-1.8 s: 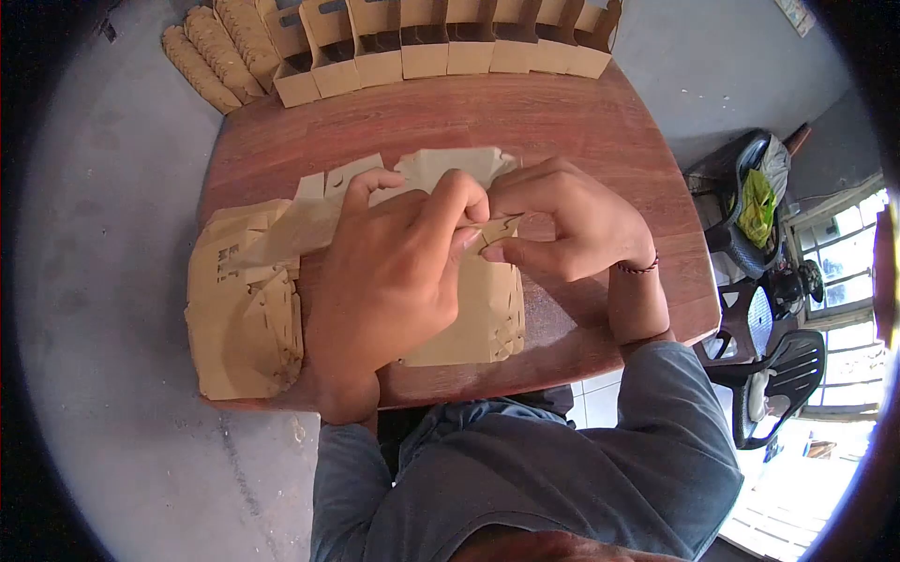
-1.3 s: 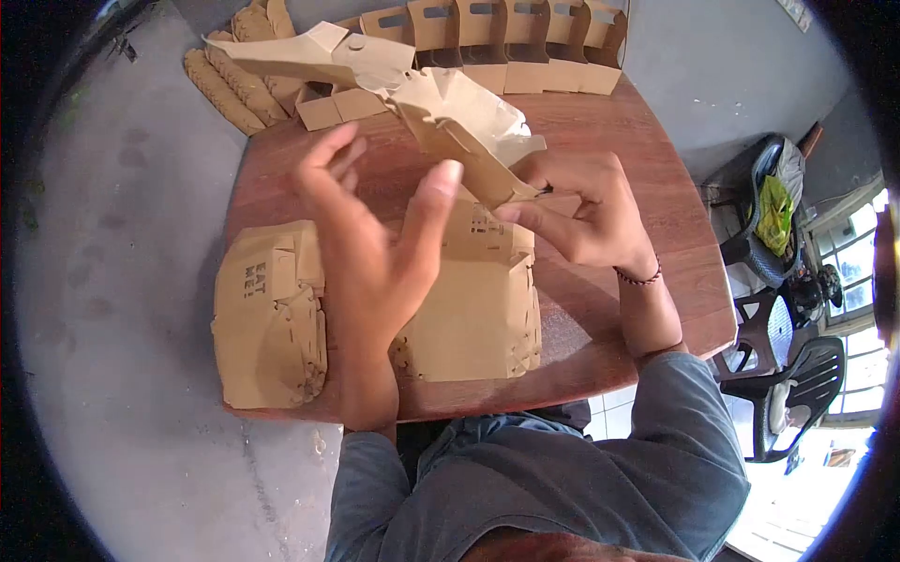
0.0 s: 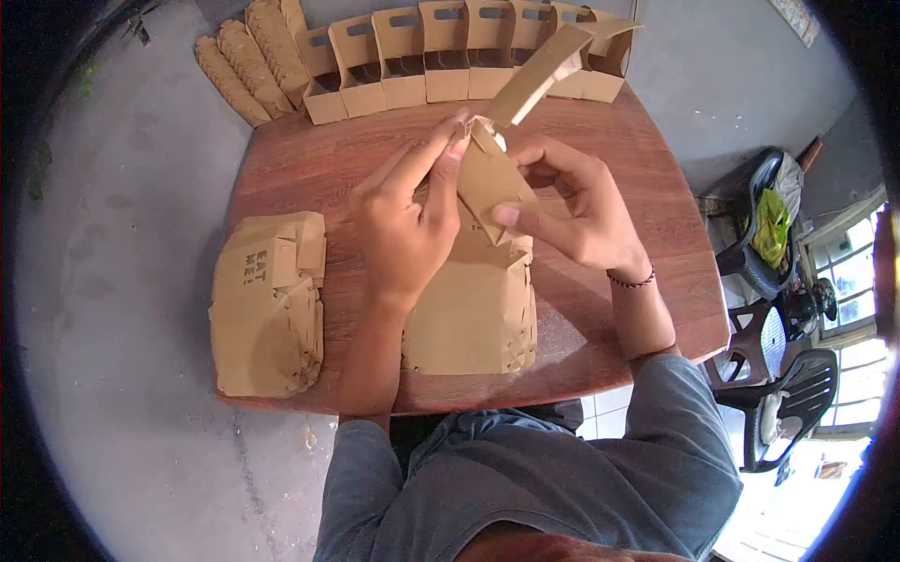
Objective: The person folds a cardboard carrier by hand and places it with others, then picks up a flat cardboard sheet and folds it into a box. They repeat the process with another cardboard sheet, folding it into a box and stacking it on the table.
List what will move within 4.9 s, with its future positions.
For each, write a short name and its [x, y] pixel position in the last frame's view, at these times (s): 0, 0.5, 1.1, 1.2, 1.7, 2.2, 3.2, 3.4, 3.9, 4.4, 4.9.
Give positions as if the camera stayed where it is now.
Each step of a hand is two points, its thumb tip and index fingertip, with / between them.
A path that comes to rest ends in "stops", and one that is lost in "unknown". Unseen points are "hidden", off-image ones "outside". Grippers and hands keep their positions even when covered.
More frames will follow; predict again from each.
brown cardboard clamshell box with EAT ME cutout: [503, 148] [517, 186] [518, 196] [516, 198] [519, 207] [514, 199] [532, 163] [535, 164] [471, 120] [353, 105] [384, 113]
left hand: [458, 143]/[457, 109] [474, 157]/[472, 147] [468, 202]/[477, 193] [462, 202]/[477, 192] [473, 211]/[488, 196] [476, 189]/[449, 186] [485, 173]/[462, 136] [488, 171]/[470, 151] [406, 145]/[364, 167] [261, 146]/[255, 170] [296, 145]/[281, 171]
right hand: [496, 207]/[500, 182] [506, 166]/[500, 159] [507, 182]/[486, 168] [502, 182]/[482, 174] [507, 183]/[488, 171] [507, 186]/[504, 189] [515, 191]/[506, 168] [517, 184]/[512, 157] [530, 185]/[553, 122] [551, 267]/[555, 139] [515, 198]/[536, 132]

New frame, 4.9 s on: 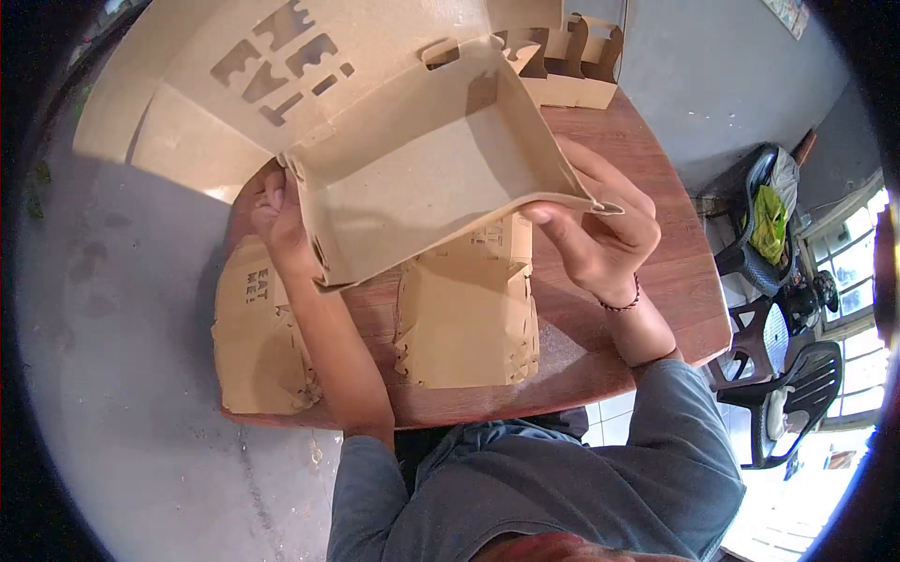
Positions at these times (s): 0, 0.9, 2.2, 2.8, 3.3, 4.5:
brown cardboard clamshell box with EAT ME cutout: [380, 133] [433, 156] [434, 143] [452, 159] [487, 175] [477, 219]
left hand: [294, 166]/[279, 192] [441, 176]/[445, 168] [459, 187]/[467, 183] [489, 248]/[475, 190] [481, 230]/[480, 219] [466, 193]/[469, 195]
right hand: [513, 215]/[531, 149] [508, 225]/[498, 217] [486, 219]/[498, 211] [476, 229]/[515, 112] [528, 154]/[539, 113] [511, 206]/[506, 182]

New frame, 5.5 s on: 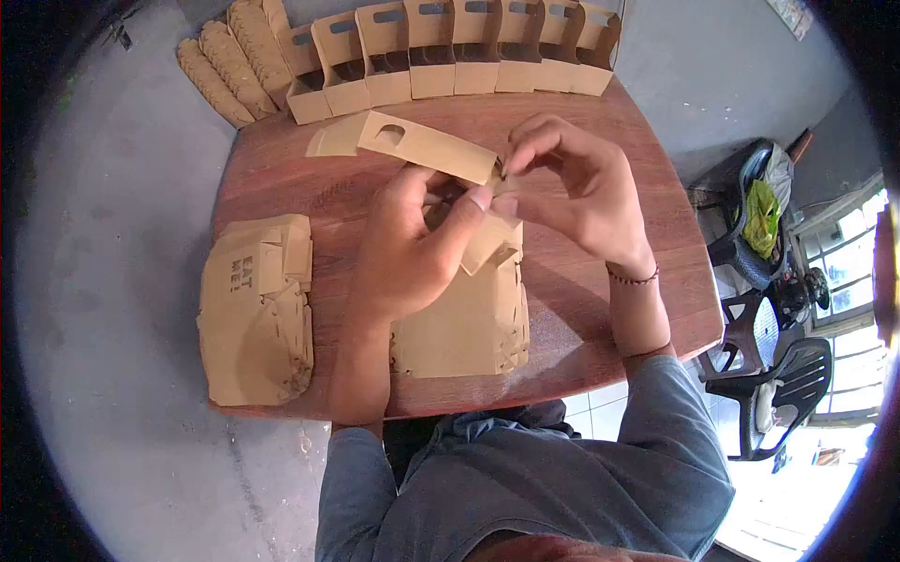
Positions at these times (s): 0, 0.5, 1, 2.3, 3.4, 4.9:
brown cardboard clamshell box with EAT ME cutout: [461, 180] [468, 178] [478, 147] [465, 196] [469, 199] [452, 190]
left hand: [485, 193]/[480, 177] [509, 200]/[485, 161] [514, 205]/[507, 172] [471, 169]/[461, 164] [476, 189]/[452, 178] [475, 203]/[484, 178]
right hand: [501, 208]/[500, 160] [495, 249]/[486, 125] [514, 157]/[524, 142] [496, 161]/[501, 155] [483, 171]/[498, 117] [540, 139]/[529, 104]

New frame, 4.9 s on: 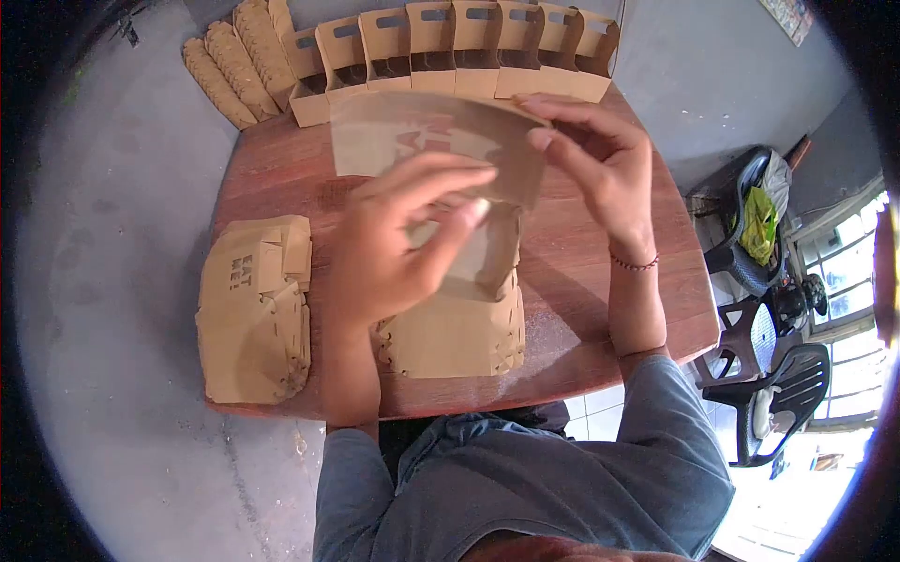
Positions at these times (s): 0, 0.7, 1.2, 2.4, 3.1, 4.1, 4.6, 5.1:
brown cardboard clamshell box with EAT ME cutout: [450, 190] [441, 199] [473, 211] [490, 190] [484, 204] [477, 220] [460, 231] [494, 212]
left hand: [471, 202]/[480, 178] [361, 133]/[362, 123] [441, 165]/[433, 158] [470, 177]/[459, 166] [470, 175]/[456, 174] [455, 192]/[444, 138] [392, 185]/[400, 131] [423, 275]/[383, 109]
right hand: [535, 141]/[525, 108] [548, 116]/[550, 108] [507, 154]/[499, 157] [492, 181]/[501, 171] [493, 178]/[497, 175] [464, 192]/[463, 183] [510, 170]/[513, 91] [562, 120]/[549, 87]

